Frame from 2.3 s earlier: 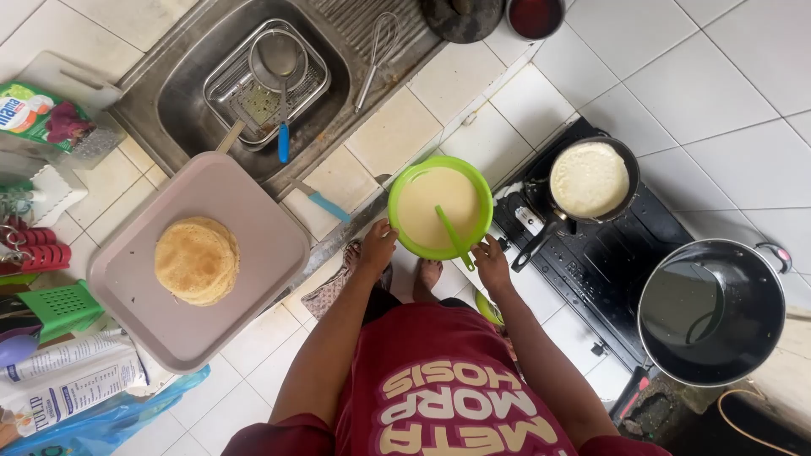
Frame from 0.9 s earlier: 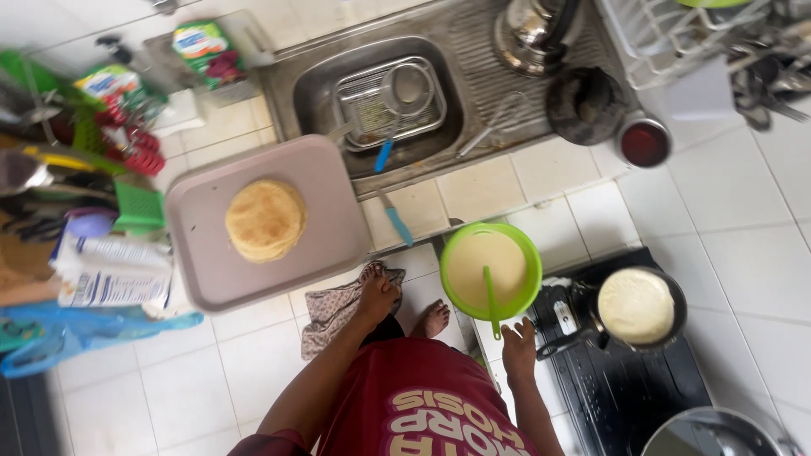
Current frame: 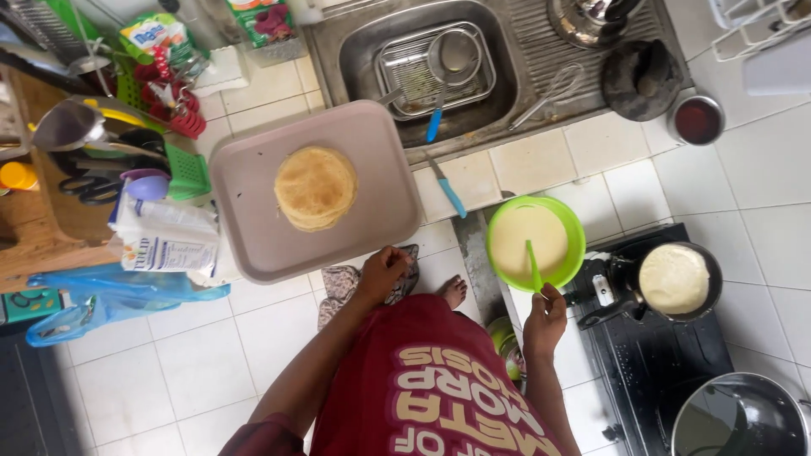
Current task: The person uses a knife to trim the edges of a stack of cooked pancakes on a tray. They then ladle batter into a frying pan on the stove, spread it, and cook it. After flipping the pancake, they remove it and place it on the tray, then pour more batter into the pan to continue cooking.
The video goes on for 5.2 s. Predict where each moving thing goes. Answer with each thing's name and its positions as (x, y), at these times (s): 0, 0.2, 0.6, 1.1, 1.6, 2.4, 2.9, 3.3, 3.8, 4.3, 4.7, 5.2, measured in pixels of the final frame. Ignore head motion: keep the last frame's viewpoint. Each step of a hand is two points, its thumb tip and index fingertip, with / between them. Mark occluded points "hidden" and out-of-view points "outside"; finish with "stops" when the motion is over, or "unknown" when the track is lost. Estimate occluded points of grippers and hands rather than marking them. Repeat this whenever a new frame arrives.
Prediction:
knife with light blue handle: (446, 187) (446, 187) (443, 181) (451, 181) (394, 221) (361, 212) (361, 210) (360, 204) (357, 195) (353, 192) (354, 203) (354, 204)
left hand: (408, 260)/(407, 263) (350, 246)/(352, 244) (312, 221)/(308, 220) (309, 217)/(311, 217) (300, 212)/(304, 211) (310, 212)/(307, 215) (314, 209)/(314, 213) (304, 206)/(305, 206) (306, 205)/(307, 204) (304, 198)/(303, 195) (311, 210)/(306, 210) (293, 210)/(293, 214)
right hand: (538, 297)/(546, 287) (477, 273)/(478, 264) (445, 194)/(452, 179) (445, 191)/(452, 181) (366, 199)/(370, 199) (326, 200)/(342, 202) (328, 201)/(341, 202) (329, 197)/(339, 198) (325, 187)/(336, 187) (321, 185)/(334, 185) (319, 198)/(342, 195) (321, 200)/(341, 197)

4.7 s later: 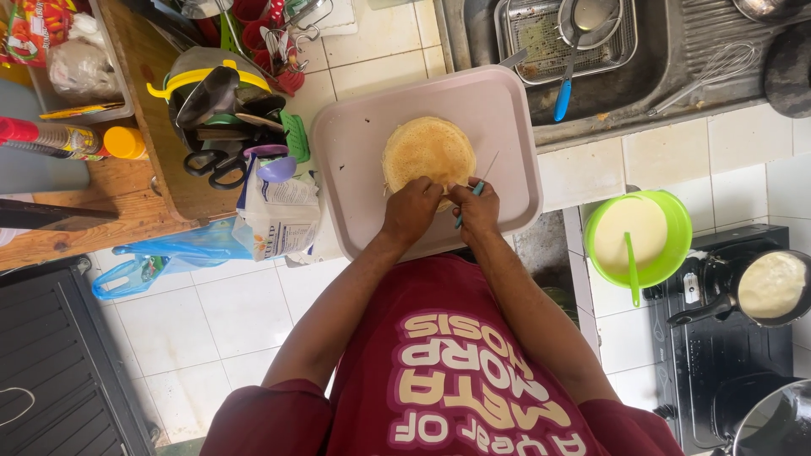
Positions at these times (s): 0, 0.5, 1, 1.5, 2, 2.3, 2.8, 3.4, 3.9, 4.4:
knife with light blue handle: (478, 189) (480, 191) (480, 191) (484, 183) (488, 182) (490, 182) (493, 172) (489, 170) (487, 166) (492, 148)
left hand: (439, 197)/(434, 197) (419, 195)/(418, 200) (416, 201)/(415, 198) (417, 180)/(419, 171) (470, 158)/(476, 157) (470, 150)/(473, 154) (417, 120)/(424, 113) (396, 153)/(396, 146) (395, 149)/(395, 144) (401, 145)/(399, 135)
right hand: (449, 184)/(468, 180) (454, 188)/(470, 184) (459, 188)/(469, 184) (463, 180)/(471, 179) (467, 180)/(471, 179) (470, 181)/(475, 179) (489, 190)/(501, 171) (486, 185)/(495, 166) (477, 181)/(481, 165) (469, 170)/(473, 160)

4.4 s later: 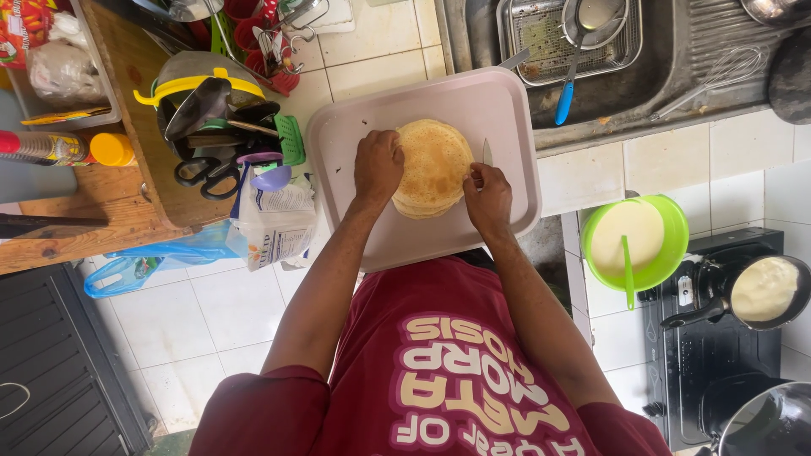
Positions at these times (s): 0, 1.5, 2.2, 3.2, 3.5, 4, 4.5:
left hand: (399, 150)/(398, 140) (465, 158)/(464, 163) (449, 142)/(449, 149) (438, 138)/(437, 138) (442, 143)/(442, 139) (424, 137)/(425, 130) (432, 141)/(434, 139)
right hand: (469, 176)/(473, 166) (467, 175)/(471, 171) (460, 175)/(464, 170) (463, 171)/(464, 169) (469, 173)/(468, 170) (471, 174)/(470, 168) (464, 156)/(475, 140)

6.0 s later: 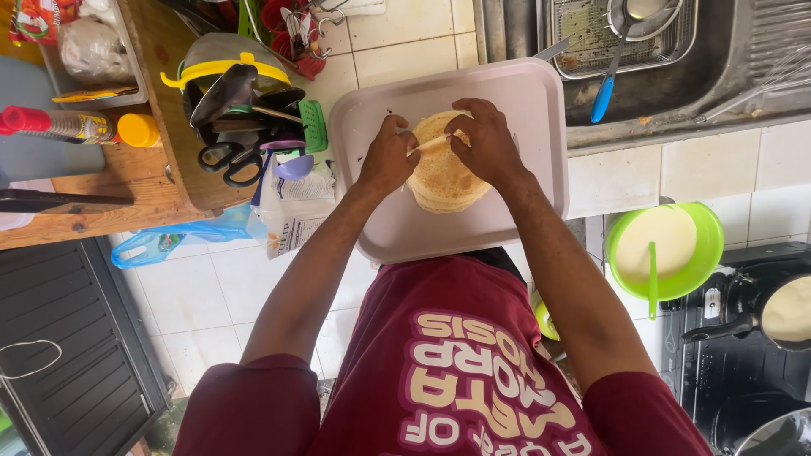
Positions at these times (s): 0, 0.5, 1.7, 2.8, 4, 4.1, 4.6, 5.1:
green plastic ladle: (653, 279) (653, 279) (653, 279) (700, 277) (697, 281) (697, 283) (659, 300) (709, 278)
left hand: (417, 155)/(413, 150) (394, 147)/(390, 139) (554, 247)/(554, 239) (676, 288)/(645, 247) (661, 293)/(644, 247) stops
right hand: (455, 138)/(450, 134) (476, 124)/(473, 105) (622, 324)/(623, 326) (733, 298)/(728, 287) (700, 317)/(707, 307) (696, 316)/(704, 307) (681, 316)/(679, 307) (716, 312)/(722, 301)

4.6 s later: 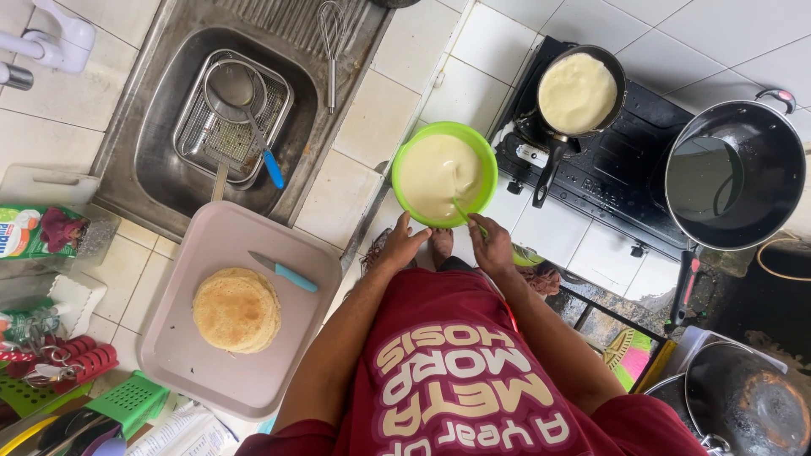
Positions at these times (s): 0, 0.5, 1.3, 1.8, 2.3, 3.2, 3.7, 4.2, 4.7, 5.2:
knife with light blue handle: (284, 271) (284, 271) (284, 271) (273, 265) (276, 263) (391, 228) (529, 186) (603, 165) (621, 158) (609, 159)
green plastic ladle: (466, 217) (463, 173) (459, 206) (448, 206) (442, 212) (454, 208) stops
left hand: (431, 229)/(406, 210) (432, 227)/(406, 210) (395, 218)/(392, 210) (306, 277)/(292, 276) (303, 281)/(295, 280) (399, 254)/(407, 236) (540, 213)/(531, 196) (550, 229)/(550, 204) stops
right hand: (472, 221)/(469, 214) (476, 199)/(473, 186) (470, 213)/(466, 207) (461, 226)/(463, 219) (446, 237)/(454, 227) (401, 262)/(406, 237) (535, 201)/(520, 200) (612, 170)/(612, 167) (625, 166)/(627, 163) (615, 169)/(624, 159)

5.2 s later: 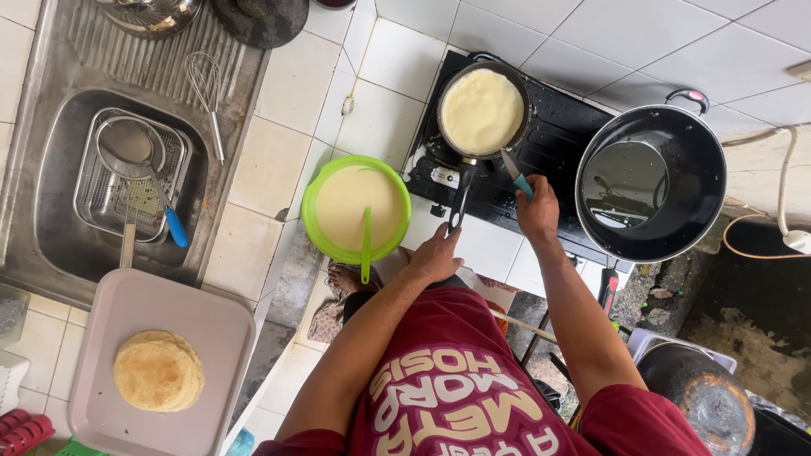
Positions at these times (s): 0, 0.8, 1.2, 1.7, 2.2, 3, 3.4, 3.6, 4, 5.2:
knife with light blue handle: (518, 177) (521, 177) (527, 173) (511, 159) (492, 161) (454, 148) (447, 135) (444, 130) (445, 114) (480, 50)
right hand: (520, 192)/(529, 181) (523, 189)/(530, 176) (529, 189)/(536, 176) (523, 163)/(518, 157) (499, 167)/(497, 159) (458, 163)/(456, 155) (444, 154)/(443, 139) (437, 146)/(436, 135) (440, 144)/(435, 122) (476, 57)/(485, 48)

